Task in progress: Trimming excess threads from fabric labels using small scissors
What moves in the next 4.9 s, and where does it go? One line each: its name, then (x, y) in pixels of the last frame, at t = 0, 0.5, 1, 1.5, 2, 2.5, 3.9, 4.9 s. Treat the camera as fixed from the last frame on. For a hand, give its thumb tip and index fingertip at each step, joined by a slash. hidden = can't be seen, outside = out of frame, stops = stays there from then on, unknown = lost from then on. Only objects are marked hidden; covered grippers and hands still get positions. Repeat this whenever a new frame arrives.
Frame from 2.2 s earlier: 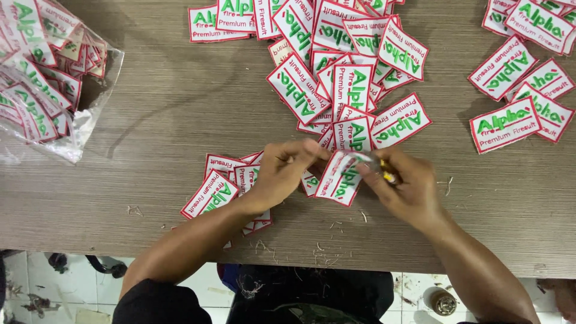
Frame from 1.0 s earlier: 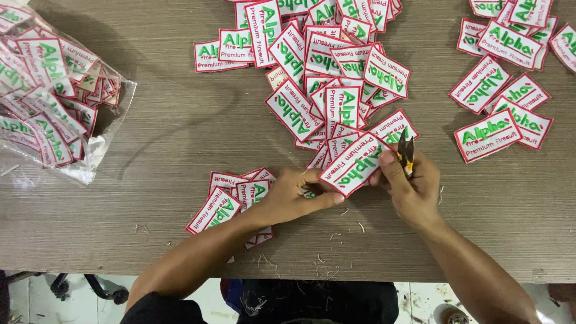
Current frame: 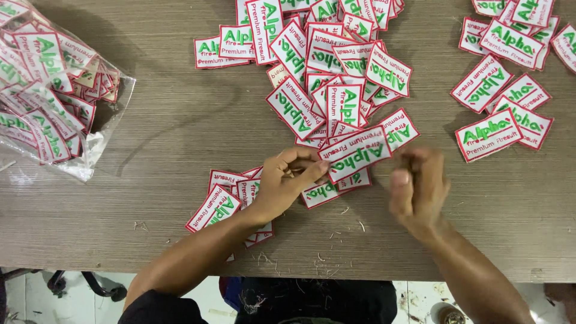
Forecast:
yellow-handled thread snips: (409, 167) (356, 180) (401, 170) (406, 144) (405, 143) (407, 151) (401, 159) (332, 174)
red-bordered Alpha fabric label: (356, 154) (359, 163) (360, 164) (352, 159) (347, 153) (344, 158) (344, 170) (336, 125)
left hand: (326, 166)/(324, 158) (327, 177)/(331, 173) (322, 173)/(327, 166) (318, 157)/(319, 153) (311, 155)/(312, 149) (319, 164)/(308, 137) (321, 174)/(332, 162) (270, 156)/(268, 142)
right hand: (404, 171)/(403, 155) (349, 180)/(362, 166) (373, 176)/(402, 154) (384, 148)/(390, 156) (384, 143)/(380, 150) (364, 157)/(378, 138) (374, 165)/(370, 160) (328, 181)/(329, 157)

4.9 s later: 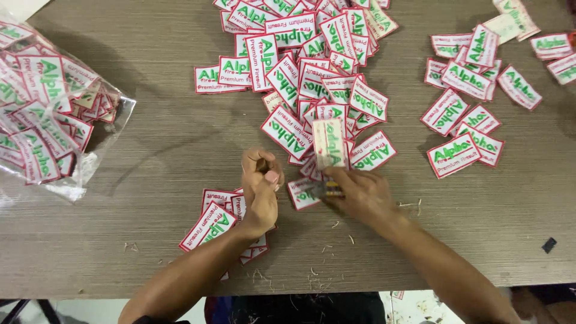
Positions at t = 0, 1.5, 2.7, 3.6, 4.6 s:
yellow-handled thread snips: (328, 189) (281, 184) (345, 207) (366, 187) (363, 193)
red-bordered Alpha fabric label: (330, 144) (326, 89) stops
red-bordered Alpha fabric label: hidden (256, 201) (322, 220) (320, 211) (320, 204)
left hand: (274, 171)/(272, 159) (186, 133)/(220, 128) (324, 199)/(328, 193) (321, 193)/(324, 184) (315, 193)/(316, 188)
right hand: (324, 196)/(325, 173) (283, 194)/(279, 178) (342, 196)/(333, 189) (343, 195)/(340, 187) (351, 195)/(353, 188)

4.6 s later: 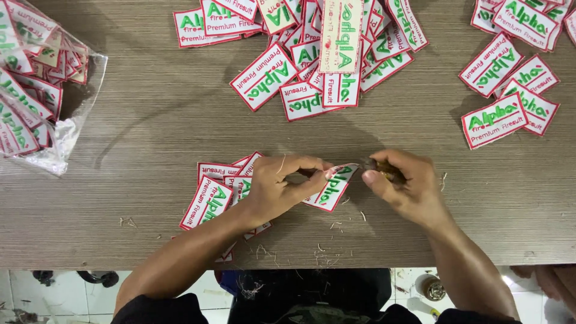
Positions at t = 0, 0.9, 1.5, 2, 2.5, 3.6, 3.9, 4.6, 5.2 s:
yellow-handled thread snips: (382, 169) (413, 154) (399, 170) (405, 160) (394, 165) (391, 179) (389, 178) (394, 177) (394, 176)
red-bordered Alpha fabric label: (331, 186) (351, 168) (358, 172) (361, 166) (352, 171) (321, 190) (321, 188) (320, 183) (320, 182)
left hand: (326, 173)/(326, 167) (325, 184)/(332, 159) (330, 170)/(332, 158) (334, 166)/(325, 148) (291, 130)/(300, 145) (322, 169)/(325, 172) (319, 168)/(322, 173) (317, 163)/(311, 177) (317, 162)/(309, 174)
right hand: (366, 172)/(370, 163) (384, 145)/(380, 153) (372, 162)/(369, 163) (372, 152)/(371, 162) (367, 158)/(365, 168) (363, 172)/(364, 179) (362, 171)/(364, 182) (367, 168)/(367, 179) (368, 165)/(369, 175)

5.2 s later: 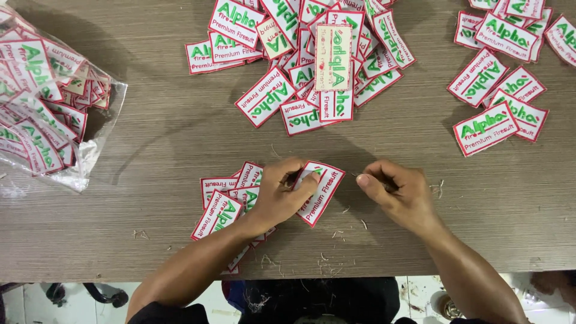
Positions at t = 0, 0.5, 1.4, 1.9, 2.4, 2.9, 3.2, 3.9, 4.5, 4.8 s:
yellow-handled thread snips: (387, 184) (378, 181) (408, 157) (415, 152) (399, 160) (370, 177) (360, 179) (350, 182) (365, 178) (363, 177)
red-bordered Alpha fabric label: (317, 192) (326, 196) (347, 166) (352, 153) (342, 155) (340, 200) (343, 197) (344, 202) (328, 188) (322, 206)
left hand: (313, 173)/(307, 184) (330, 181)/(327, 184) (331, 195)/(326, 165) (311, 158)/(317, 153) (317, 166)/(320, 159) (328, 184)/(330, 174) (331, 188)/(334, 177) (333, 183)/(339, 177) (330, 182)/(331, 170) (332, 184)/(335, 178)
right hand: (362, 174)/(364, 183) (352, 185)/(353, 181) (382, 157)/(383, 160) (389, 150)/(389, 154) (373, 163)/(377, 167) (364, 174)/(356, 173) (354, 180)/(348, 185) (352, 184)/(350, 189) (354, 177)/(349, 183) (365, 177)/(360, 176)

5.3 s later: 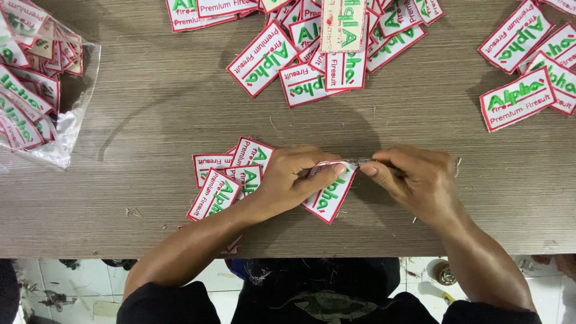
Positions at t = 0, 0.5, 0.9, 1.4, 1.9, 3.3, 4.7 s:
yellow-handled thread snips: (367, 163) (364, 168) (361, 172) (360, 171) (386, 169) (375, 156) (379, 159)
red-bordered Alpha fabric label: (328, 191) (338, 201) (337, 204) (336, 204) (344, 184) (321, 156) (328, 164)
left hand: (340, 166)/(344, 163) (344, 180)/(342, 187) (345, 181)/(331, 192) (346, 181)/(337, 193) (335, 165)/(347, 162) (332, 162)/(328, 163) (344, 168)/(333, 177)
right hand: (367, 163)/(375, 161) (361, 168)/(366, 167) (357, 175)/(363, 173) (360, 170)/(365, 176) (361, 172)/(368, 169) (376, 158)/(362, 156) (367, 156)/(371, 171)

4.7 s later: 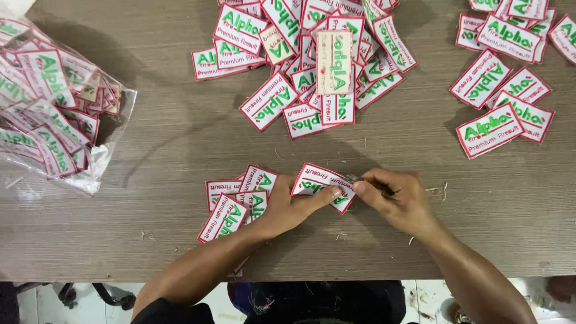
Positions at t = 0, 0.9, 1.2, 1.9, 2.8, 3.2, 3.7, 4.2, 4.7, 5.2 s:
yellow-handled thread snips: (369, 183) (368, 184) (368, 181) (390, 174) (392, 164) (360, 165) (359, 167) (346, 180) (345, 185) (362, 177)
red-bordered Alpha fabric label: (324, 187) (328, 188) (328, 189) (340, 174) (344, 175) (333, 160) (337, 162) (332, 155) (332, 158) (306, 148)
left hand: (338, 189)/(329, 198) (342, 193)/(332, 205) (343, 194)/(333, 203) (308, 159)/(326, 189) (336, 189)/(340, 193) (336, 177)/(338, 168) (335, 182)/(338, 171) (323, 165)/(329, 157) (330, 171)/(331, 158) (306, 147)/(319, 137)
right hand: (358, 181)/(363, 194) (357, 181)/(362, 198) (359, 181)/(364, 193) (370, 172)/(367, 168) (366, 165)/(371, 160) (357, 171)/(365, 156) (361, 168)/(363, 160) (348, 183)/(353, 172) (351, 190)/(355, 182) (354, 182)/(363, 168)

